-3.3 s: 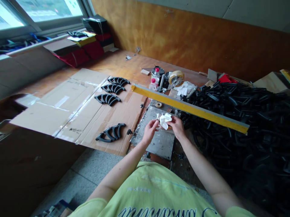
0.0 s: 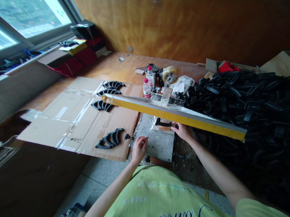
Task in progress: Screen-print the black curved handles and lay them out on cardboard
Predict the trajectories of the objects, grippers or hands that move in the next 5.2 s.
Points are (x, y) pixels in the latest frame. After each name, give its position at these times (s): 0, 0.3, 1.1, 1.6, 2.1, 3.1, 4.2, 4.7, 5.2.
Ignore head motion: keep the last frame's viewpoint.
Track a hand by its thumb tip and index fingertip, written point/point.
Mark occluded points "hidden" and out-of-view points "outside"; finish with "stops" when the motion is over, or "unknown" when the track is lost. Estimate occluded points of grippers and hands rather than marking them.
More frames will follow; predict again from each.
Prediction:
screen-printing frame with green mesh and yellow edge: (170, 113) (170, 113) (170, 113) (170, 113) (157, 131) (157, 137) (182, 103) stops
small wooden squeegee: (166, 95) (166, 95) (166, 95) (166, 95) (166, 95) (158, 121) (164, 94) stops
black curved handle: (165, 124) (163, 124) (198, 132) (160, 123) hidden hidden (158, 123) (101, 153) (101, 150)
black curved handle: hidden hidden hidden hidden hidden hidden hidden (191, 124) (177, 122)
left hand: (146, 140)/(149, 139) (148, 141)/(150, 139) (132, 132)/(132, 128) (118, 103)/(121, 99) (122, 115)/(134, 115) (137, 135)/(136, 128) (145, 124)/(149, 126) (101, 150)/(109, 151) (103, 148)/(105, 155)
right hand: (172, 126)/(172, 123) (171, 124)/(167, 123) (196, 134)/(196, 129) (162, 125)/(159, 123) unknown

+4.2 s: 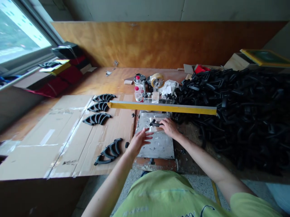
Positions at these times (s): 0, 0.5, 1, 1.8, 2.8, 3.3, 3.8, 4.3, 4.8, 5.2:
screen-printing frame with green mesh and yellow edge: (161, 108) (161, 108) (161, 108) (161, 108) (161, 108) (161, 108) (158, 130) (157, 136) stops
small wooden squeegee: (155, 97) (155, 97) (155, 97) (155, 97) (155, 97) (155, 97) (155, 97) (157, 110) (155, 124) (154, 126)
black curved handle: (155, 124) (102, 168) (102, 165) hidden hidden hidden hidden hidden hidden hidden
bunch of black curved handles: (109, 152) (109, 152) (109, 152) (92, 157) (88, 131) (93, 134) stops
black curved handle: hidden (184, 120) (172, 120) (160, 124) (160, 124) (155, 123) hidden hidden hidden hidden
left hand: (144, 126)/(148, 127) (102, 165)/(111, 164) (103, 163)/(107, 170) (114, 154)/(111, 152) (95, 138)/(95, 133) (115, 133)/(116, 131) (128, 118)/(135, 119) (138, 133)/(137, 129) stops
right hand: (158, 129)/(158, 128) (183, 120)/(182, 119) (173, 123)/(173, 119) (117, 150)/(118, 148) (98, 142)/(98, 134) (152, 125)/(151, 121) (180, 117)/(177, 115) (156, 112)/(156, 111) (158, 126)/(158, 128) (158, 128)/(158, 129)

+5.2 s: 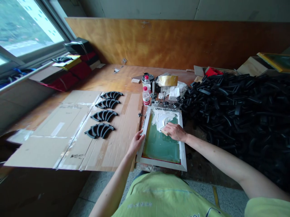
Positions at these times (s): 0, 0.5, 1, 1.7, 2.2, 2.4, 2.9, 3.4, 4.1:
screen-printing frame with green mesh and yellow edge: (162, 138) (170, 125) (172, 113) (172, 113) (166, 138) (163, 138) (163, 138) (164, 140) (174, 114)
small wooden squeegee: (164, 130) (170, 103) (170, 103) (170, 103) (170, 103) (166, 110) (166, 126) (166, 107) (168, 99)
black curved handle: hidden hidden (149, 139) (120, 149) stops
black curved handle: hidden hidden hidden (168, 126) hidden hidden hidden hidden (160, 128)
left hand: (145, 135)/(144, 131) (136, 113)/(143, 112) (152, 137)/(154, 141) (131, 116)/(133, 118) (140, 130)/(143, 127) (144, 138)/(141, 131) (145, 138)/(143, 133) (142, 134)/(141, 129) (157, 133)/(161, 136)
right hand: (165, 131)/(164, 131) (187, 107)/(186, 103) (161, 143)/(158, 141) (169, 129)/(167, 126) unknown

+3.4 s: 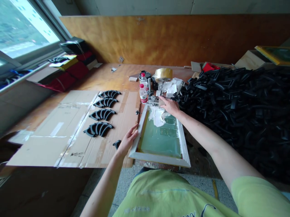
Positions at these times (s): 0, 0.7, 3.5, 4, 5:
screen-printing frame with green mesh and yellow edge: (160, 135) (166, 107) stops
small wooden squeegee: (162, 102) (164, 95) stops
white tissue sheet: hidden hidden (201, 94) (174, 133) (165, 137)
black curved handle: hidden (156, 124) (154, 149) (154, 145) (154, 145)
left hand: (138, 130)/(138, 126) (153, 129)/(158, 132) (161, 134)/(160, 137) (171, 133)/(171, 134) (142, 108)/(141, 105)
right hand: (162, 106)/(161, 97) (160, 129)/(160, 128) (210, 97)/(205, 95) (184, 139)/(182, 138) (168, 132)/(168, 132)

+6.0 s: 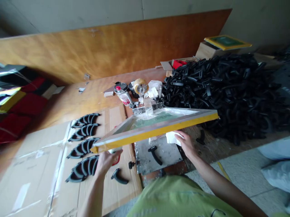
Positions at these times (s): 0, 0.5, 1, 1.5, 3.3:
white tissue sheet: (173, 138) (173, 146) (179, 147) (176, 145) (173, 140)
clear plastic bottle with red cap: (113, 157) (158, 153) (164, 153) (161, 154) (125, 101)
left hand: (124, 153)/(119, 147) (153, 162)/(151, 152) (157, 160)/(156, 152) (155, 164)/(152, 153) (139, 145)/(139, 147)
right hand: (175, 135)/(173, 132) (172, 144)/(168, 139) (182, 141)/(175, 138) (179, 139)/(174, 137) (173, 138)/(172, 136)

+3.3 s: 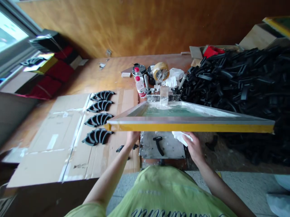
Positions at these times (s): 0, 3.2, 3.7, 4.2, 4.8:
black curved handle: (159, 145) (180, 140) hidden hidden hidden
left hand: (146, 132)/(145, 133) (187, 142)/(184, 144) (193, 144)/(189, 141) (181, 145)/(176, 144) (179, 155)/(177, 151)
right hand: (183, 136)/(181, 133) (198, 117)/(197, 118) (180, 100)/(174, 97) (181, 99)/(179, 98) (208, 123)/(206, 121)

